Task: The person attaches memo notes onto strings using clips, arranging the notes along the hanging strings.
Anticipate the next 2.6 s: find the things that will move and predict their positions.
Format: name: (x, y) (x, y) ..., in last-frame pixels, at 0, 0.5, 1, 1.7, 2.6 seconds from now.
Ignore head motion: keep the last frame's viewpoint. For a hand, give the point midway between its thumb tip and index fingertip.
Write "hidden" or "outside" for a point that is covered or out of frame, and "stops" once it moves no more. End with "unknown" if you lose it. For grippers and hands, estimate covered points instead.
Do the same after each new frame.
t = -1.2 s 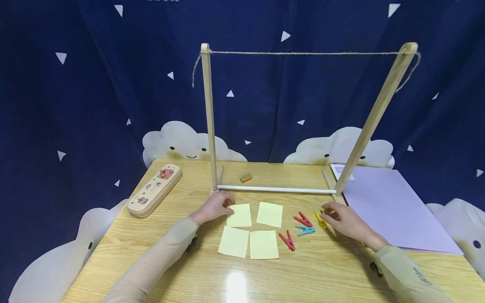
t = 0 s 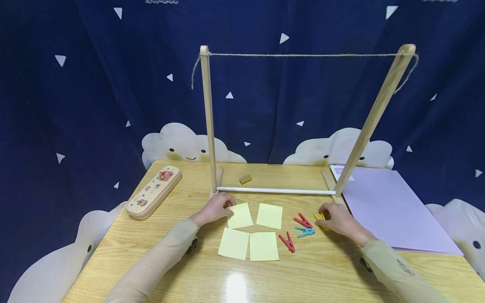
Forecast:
yellow memo note: (239, 215) (239, 215) (240, 212) (237, 196) (244, 142)
yellow clothespin: (321, 221) (322, 220) (324, 219) (316, 203) (301, 137)
left hand: (236, 210) (234, 208) (235, 203) (235, 184) (235, 128)
right hand: (319, 218) (320, 218) (322, 214) (316, 200) (302, 134)

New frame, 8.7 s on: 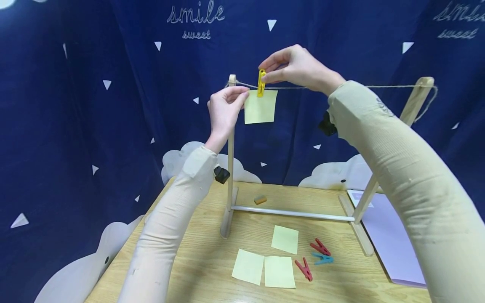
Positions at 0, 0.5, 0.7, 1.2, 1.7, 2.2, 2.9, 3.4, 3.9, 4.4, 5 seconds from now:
left hand: (250, 90) (248, 92) (247, 92) (245, 94) (243, 104) (244, 132) (248, 189) (252, 220) (264, 225) (274, 223) (280, 228)
right hand: (263, 74) (262, 75) (263, 75) (267, 73) (288, 81) (312, 136) (322, 206) (325, 228) (327, 236) (324, 239) (322, 239)

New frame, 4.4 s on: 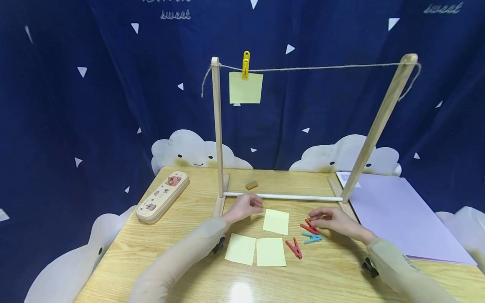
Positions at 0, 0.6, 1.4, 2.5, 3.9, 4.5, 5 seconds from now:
yellow memo note: (276, 221) (276, 221) (277, 220) (272, 218) (287, 146) (288, 111) (289, 101)
red clothespin: (310, 227) (310, 227) (310, 227) (309, 224) (320, 143) (320, 92) (311, 66)
left hand: (265, 206) (271, 211) (271, 212) (269, 207) (280, 132) (277, 96) (276, 85)
right hand: (313, 219) (311, 219) (309, 220) (306, 224) (319, 138) (322, 86) (314, 60)

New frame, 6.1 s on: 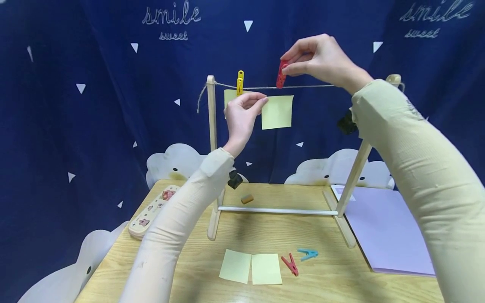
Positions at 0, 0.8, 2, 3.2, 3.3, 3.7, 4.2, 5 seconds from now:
red clothespin: (282, 74) (280, 80) (280, 84) stops
left hand: (268, 97) (266, 99) (267, 94) (267, 96) (266, 97) (261, 105) (260, 118) (254, 163)
right hand: (286, 66) (283, 72) (282, 76) (280, 80) (279, 81) (280, 80) (291, 76) (312, 159)

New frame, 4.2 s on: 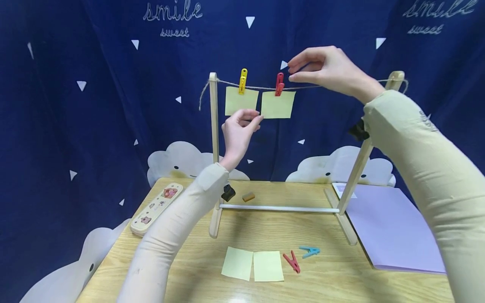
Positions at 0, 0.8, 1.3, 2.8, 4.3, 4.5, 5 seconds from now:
yellow memo note: (237, 263) (237, 263) (237, 263) (237, 263) (242, 272) (242, 272) (240, 263)
left hand: (263, 115) (255, 161) (251, 200) (253, 256) (251, 255) (250, 256) (247, 246)
right hand: (293, 73) (315, 156) (316, 207) (310, 244) (304, 251) (303, 251) (305, 248)

